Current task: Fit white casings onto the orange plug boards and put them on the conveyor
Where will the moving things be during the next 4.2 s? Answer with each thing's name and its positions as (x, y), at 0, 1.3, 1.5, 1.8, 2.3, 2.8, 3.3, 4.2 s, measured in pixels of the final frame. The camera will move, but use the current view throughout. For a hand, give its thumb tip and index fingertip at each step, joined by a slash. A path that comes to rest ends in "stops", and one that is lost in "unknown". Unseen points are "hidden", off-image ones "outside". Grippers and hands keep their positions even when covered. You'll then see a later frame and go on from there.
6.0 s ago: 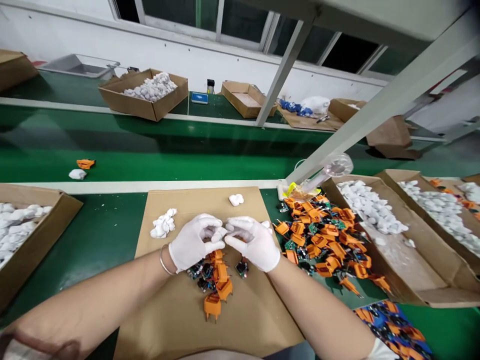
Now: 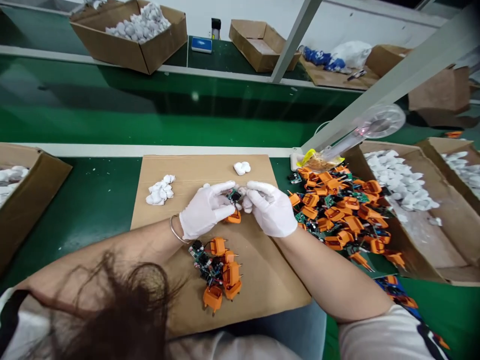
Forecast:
orange plug with circuit board: (235, 205) (232, 212) (232, 210) (236, 209) (237, 216) (236, 215) (236, 217) (237, 222)
left hand: (238, 211)/(239, 186) (239, 212)/(231, 191) (238, 211)/(234, 194) (237, 210)/(234, 193) (237, 217)/(238, 199) (236, 210)/(237, 199) (237, 214)/(237, 200) (239, 218)/(238, 204)
right hand: (247, 191)/(245, 186) (246, 192)/(246, 186) (247, 198)/(251, 194) (251, 196)/(250, 188) (244, 206)/(243, 199) (245, 206)/(246, 200) (243, 208)/(244, 200) (239, 214)/(244, 201)

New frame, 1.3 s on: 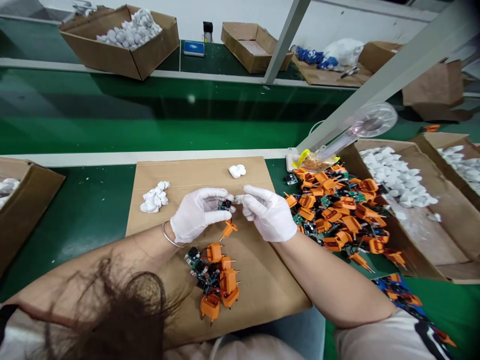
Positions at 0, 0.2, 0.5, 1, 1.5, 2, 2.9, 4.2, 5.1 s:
orange plug with circuit board: (227, 217) (227, 215) (231, 214) (232, 221) (231, 220) (231, 223) (232, 228) (231, 236) (233, 237)
left hand: (233, 218)/(226, 196) (233, 216)/(229, 198) (232, 215)/(229, 198) (233, 221)/(233, 203) (231, 215)/(232, 204) (232, 219)/(232, 204) (235, 223)/(233, 208) (240, 234)/(240, 208) (239, 230)/(243, 217)
right hand: (240, 197)/(241, 190) (241, 203)/(245, 198) (245, 201)/(245, 192) (237, 211)/(237, 204) (238, 212)/(240, 204) (237, 213)/(239, 205) (233, 220)/(238, 206) (235, 226)/(227, 211) (233, 231)/(226, 213)

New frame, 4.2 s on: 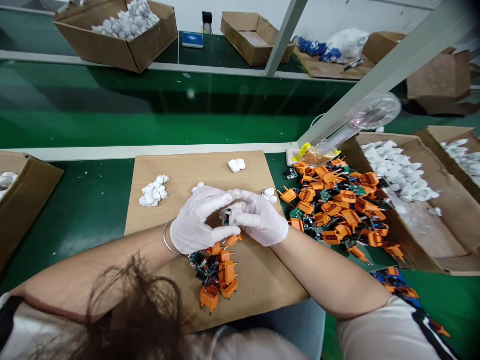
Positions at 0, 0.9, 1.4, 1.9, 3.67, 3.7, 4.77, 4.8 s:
left hand: (239, 226)/(239, 200) (238, 222)/(241, 210) (234, 218)/(240, 209) (229, 216)/(241, 200) (231, 215)/(238, 213) (231, 213)/(238, 211) (230, 220)/(241, 206) (231, 224)/(243, 205)
right hand: (234, 218)/(226, 204) (232, 223)/(226, 206) (229, 235)/(228, 205) (230, 228)/(227, 198) (230, 222)/(221, 197) (230, 222)/(221, 197) (227, 235)/(227, 213) (227, 236)/(228, 214)

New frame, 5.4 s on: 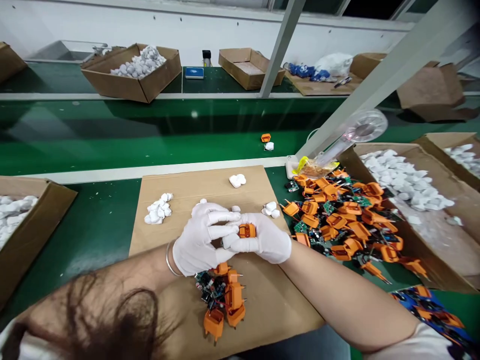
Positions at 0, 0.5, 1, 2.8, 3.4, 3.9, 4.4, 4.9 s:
orange plug with circuit board: (245, 232) (248, 239) (239, 239) (242, 245) (243, 239) (241, 244) (244, 242) (244, 249)
white plastic casing: (229, 240) (231, 232) (232, 224) (234, 233) (231, 222) (229, 228) (230, 231) (232, 235)
left hand: (237, 239)/(242, 233) (239, 246)/(246, 243) (233, 234)/(240, 208) (242, 236)/(241, 215) unknown
right hand: (230, 255)/(232, 242) (225, 264)/(238, 249) (234, 239)/(231, 225) (235, 219)/(242, 242) (239, 221)/(239, 234) (234, 230)/(231, 223) (237, 225)/(235, 237) (228, 231)/(231, 236)

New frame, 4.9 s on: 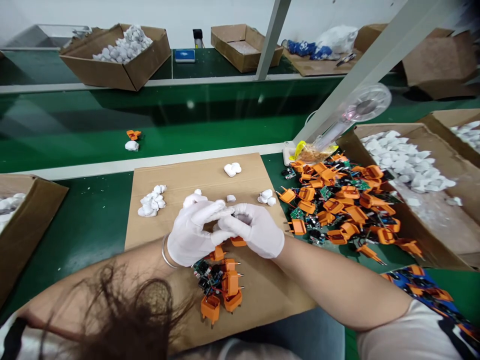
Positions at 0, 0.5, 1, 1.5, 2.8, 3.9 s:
orange plug with circuit board: (237, 237) (232, 229) (230, 227) (230, 230) (235, 230) (238, 227)
white plastic casing: (224, 224) (223, 213) (224, 211) (224, 214) (221, 227) hidden
left hand: (233, 225)/(231, 208) (225, 224)/(228, 193) (218, 221)/(220, 189) (220, 220)/(233, 204) (236, 233)/(233, 217) (228, 226)/(235, 226)
right hand: (219, 220)/(224, 225) (230, 221)/(226, 209) (229, 217)/(227, 206) (229, 220)/(228, 209) (222, 217)/(224, 234) (214, 243)/(230, 231)

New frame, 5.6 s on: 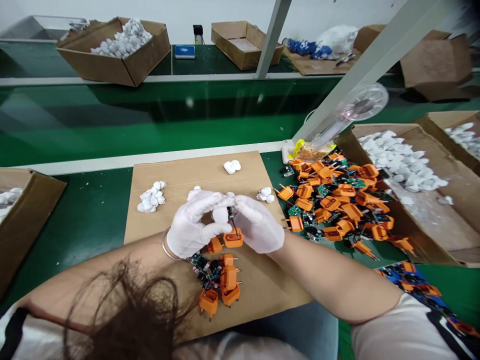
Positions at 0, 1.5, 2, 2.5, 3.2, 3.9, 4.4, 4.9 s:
orange plug with circuit board: (233, 229) (66, 149) stops
white plastic casing: (221, 215) (61, 144) stops
orange plug with circuit board: (215, 246) (215, 246) (215, 246) (215, 246) (213, 247) (213, 194) (221, 241) (225, 244)
small white plastic piece: (230, 195) (239, 194) (226, 203) (221, 209) (238, 201) hidden hidden hidden
right hand: (226, 203)/(226, 220) (235, 195)/(228, 194) (219, 213)/(223, 197) (223, 219)/(229, 202) (238, 188)/(244, 182) (220, 211)/(221, 201) (225, 236)/(224, 233) (222, 242)/(224, 232)

